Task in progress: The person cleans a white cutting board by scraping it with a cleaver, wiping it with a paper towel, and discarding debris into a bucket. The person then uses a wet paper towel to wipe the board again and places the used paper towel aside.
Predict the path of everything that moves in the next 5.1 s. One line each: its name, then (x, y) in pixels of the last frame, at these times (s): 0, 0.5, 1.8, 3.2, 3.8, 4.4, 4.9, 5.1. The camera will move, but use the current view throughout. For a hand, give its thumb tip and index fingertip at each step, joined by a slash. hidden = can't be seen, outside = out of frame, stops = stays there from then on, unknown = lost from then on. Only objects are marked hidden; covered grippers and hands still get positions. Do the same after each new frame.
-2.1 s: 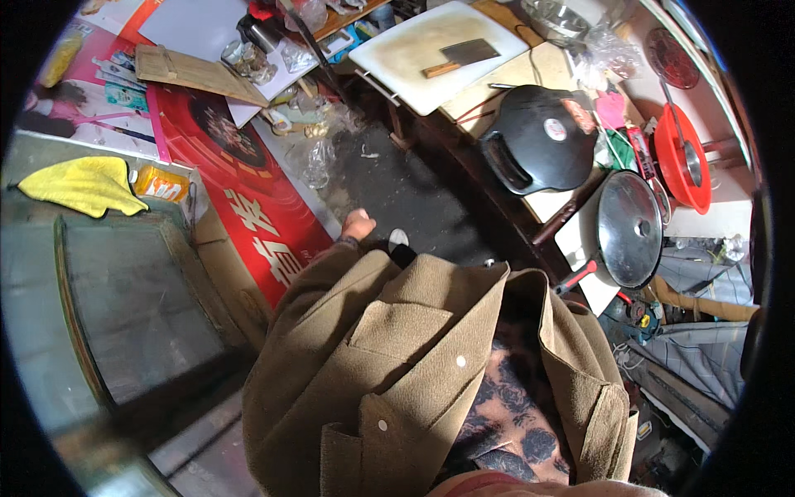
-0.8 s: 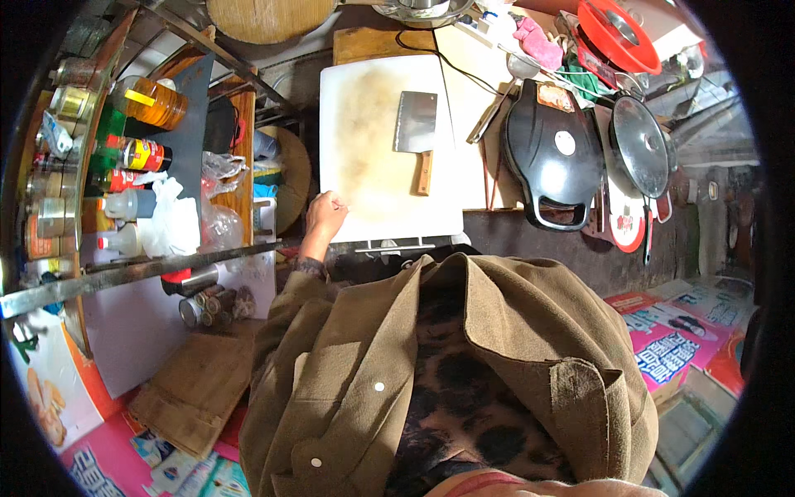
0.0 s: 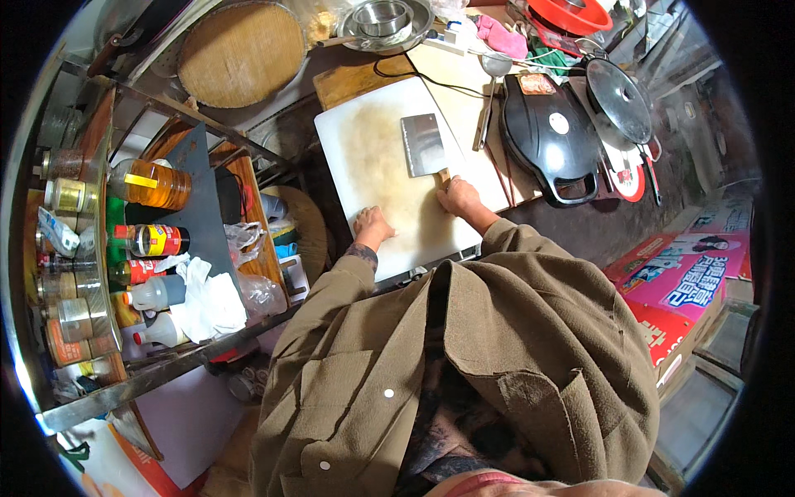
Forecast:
cleaver with wooden handle: (425, 149) (450, 130) (442, 138) (447, 83) stops
pair of red chopsticks: (504, 175) (504, 175) (504, 175) (504, 175) (501, 169) (496, 170) (502, 177) (489, 165)
right hand: (438, 193)/(455, 187) (453, 169)/(468, 169) (446, 184)/(457, 175) (421, 172)/(418, 165) (505, 197)/(519, 198) (502, 200)/(511, 200) (498, 198)/(496, 205) (486, 189)/(485, 196)

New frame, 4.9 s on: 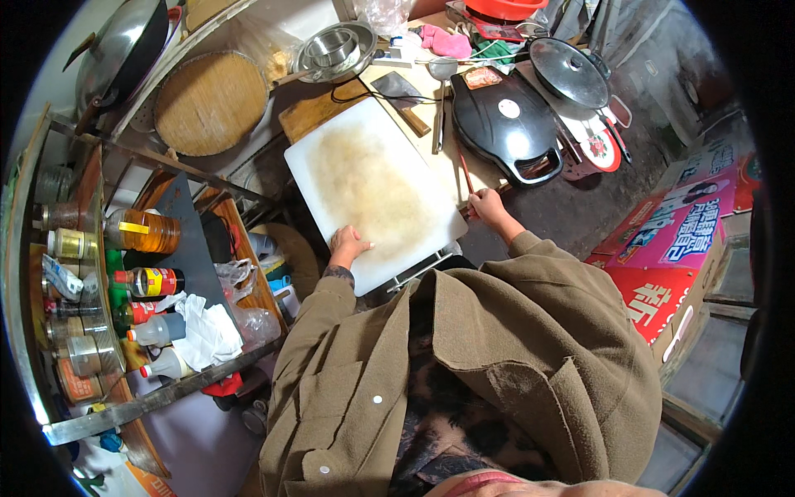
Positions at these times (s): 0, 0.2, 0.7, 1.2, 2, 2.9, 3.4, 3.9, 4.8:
cleaver with wooden handle: (400, 96) (400, 96) (400, 96) (400, 96) (400, 96) (400, 96) (398, 95) (386, 98) (462, 190)
pair of red chopsticks: (466, 173) (450, 164) (460, 170) (453, 166) stops
left hand: (373, 247)/(355, 239) (373, 248)/(355, 241) (370, 247)/(352, 240) (372, 248)/(356, 241) (336, 284)/(341, 286) (341, 282)/(349, 283) (344, 290)/(351, 300) (344, 291)/(352, 297) (344, 279)/(354, 283)
right hand: (468, 195)/(468, 203) (455, 189)/(455, 196) (469, 197)/(469, 201) (474, 217)/(482, 204) (466, 221)/(469, 231) (464, 229)/(471, 229) (414, 126)/(414, 115) (405, 124)/(405, 109) (465, 228)/(462, 222)

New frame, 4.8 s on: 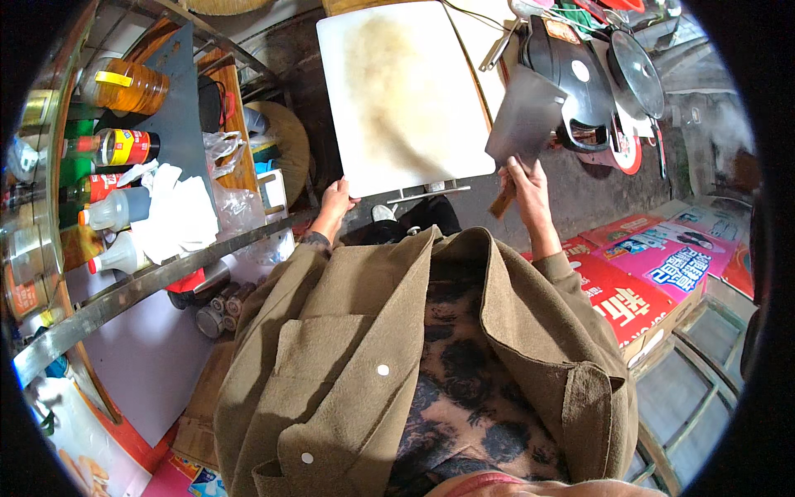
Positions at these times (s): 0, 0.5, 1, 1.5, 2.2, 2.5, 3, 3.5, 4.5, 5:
cleaver with wooden handle: (524, 122) (420, 192) (400, 198) (385, 174) (378, 121) (371, 86) (407, 182) (407, 174) (391, 79) (417, 177)
left hand: (347, 175)/(354, 182) (356, 192)/(362, 192) (367, 206)/(374, 216) (350, 188)/(350, 209) (339, 135)/(338, 154) (332, 98)/(333, 112) (386, 216)/(367, 194) (386, 202)/(389, 188) (364, 95)/(372, 84) (391, 200)/(398, 183)
right hand: (509, 160)/(506, 154) (455, 197)/(434, 181) (430, 216)/(424, 187) (409, 193)/(405, 165) (396, 143)/(396, 116) (389, 105)/(389, 84) (440, 211)/(439, 177) (436, 201)/(433, 168) (414, 99)/(414, 74) (446, 204)/(443, 172)

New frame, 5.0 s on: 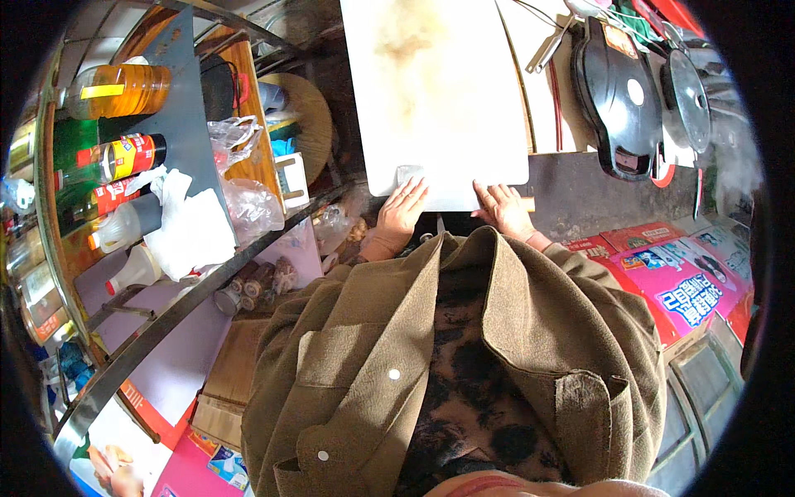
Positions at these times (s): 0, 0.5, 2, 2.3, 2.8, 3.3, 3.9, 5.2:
cleaver with wooden handle: (447, 189) (449, 155) (463, 178) (462, 180) (458, 193) (463, 177) (463, 127) (478, 154)
left hand: (417, 204)/(426, 186) (419, 168)/(434, 152) (421, 198)/(420, 181) (421, 209)/(420, 185) (433, 203)/(446, 191) (436, 189)/(456, 177) (440, 139)/(457, 128) (456, 167)/(473, 157)
right hand: (474, 211)/(474, 178) (478, 180)/(478, 146) (496, 189)/(486, 161) (496, 186)/(483, 161) (482, 212)/(479, 186) (493, 193)/(485, 168) (499, 137)/(484, 114) (514, 167)/(504, 143)

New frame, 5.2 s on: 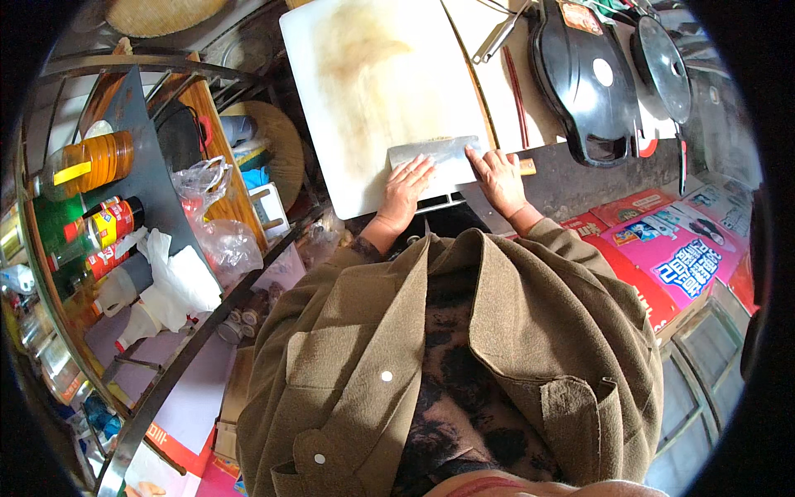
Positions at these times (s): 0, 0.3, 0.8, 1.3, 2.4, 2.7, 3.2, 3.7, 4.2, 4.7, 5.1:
cleaver with wooden handle: (442, 163) (436, 123) (426, 119) (395, 203) (385, 178) (380, 162) (369, 104) (404, 190) (390, 148) (375, 98) (402, 191)
left hand: (421, 180)/(437, 167) (416, 135)/(431, 127) (397, 130)/(415, 120) (371, 225)/(379, 209) (363, 198)/(368, 177) (359, 177)/(363, 159) (339, 120)/(350, 100) (384, 214)/(388, 194) (366, 169)/(374, 150) (346, 117)/(358, 96) (379, 217)/(383, 192)
right hand: (482, 170)/(467, 147) (474, 130)/(461, 107) (468, 131)/(456, 107) (437, 216)/(422, 193) (426, 195)/(412, 169) (420, 177)/(405, 153) (402, 120)/(391, 94) (447, 201)/(428, 178) (430, 164)/(413, 138) (416, 117)/(401, 92) (445, 206)/(425, 184)

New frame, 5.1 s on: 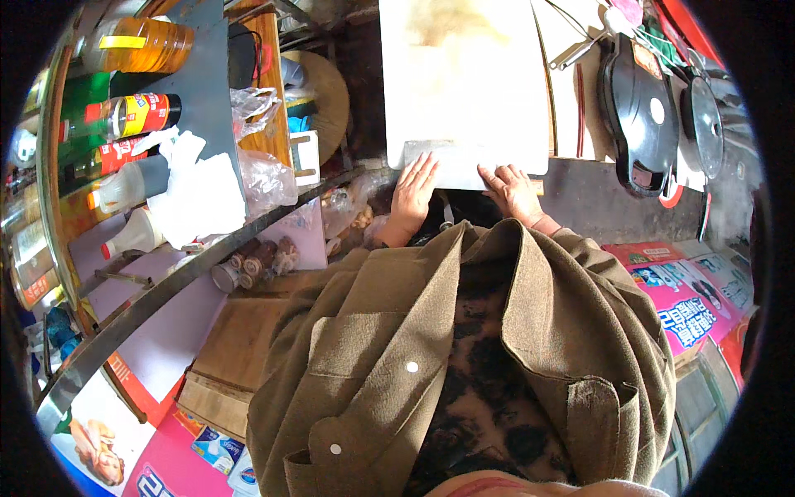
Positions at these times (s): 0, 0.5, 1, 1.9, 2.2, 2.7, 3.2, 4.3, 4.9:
cleaver with wooden handle: (456, 166) (461, 140) (458, 124) (480, 182) (480, 171) (478, 172) (478, 144) (489, 180) (498, 136)
left hand: (428, 185)/(438, 161) (429, 160)/(443, 138) (431, 136)/(440, 119) (457, 204)/(466, 181) (456, 188)/(469, 169) (453, 182)/(468, 170) (454, 155)/(468, 141) (464, 194)/(476, 180) (480, 146)/(488, 136)
right hand: (492, 193)/(480, 166) (497, 168)/(485, 145) (493, 152)/(481, 126) (509, 212)/(503, 185) (511, 199)/(504, 172) (509, 202)/(501, 176) (513, 173)/(502, 145) (522, 207)/(513, 180) (532, 167)/(522, 139)

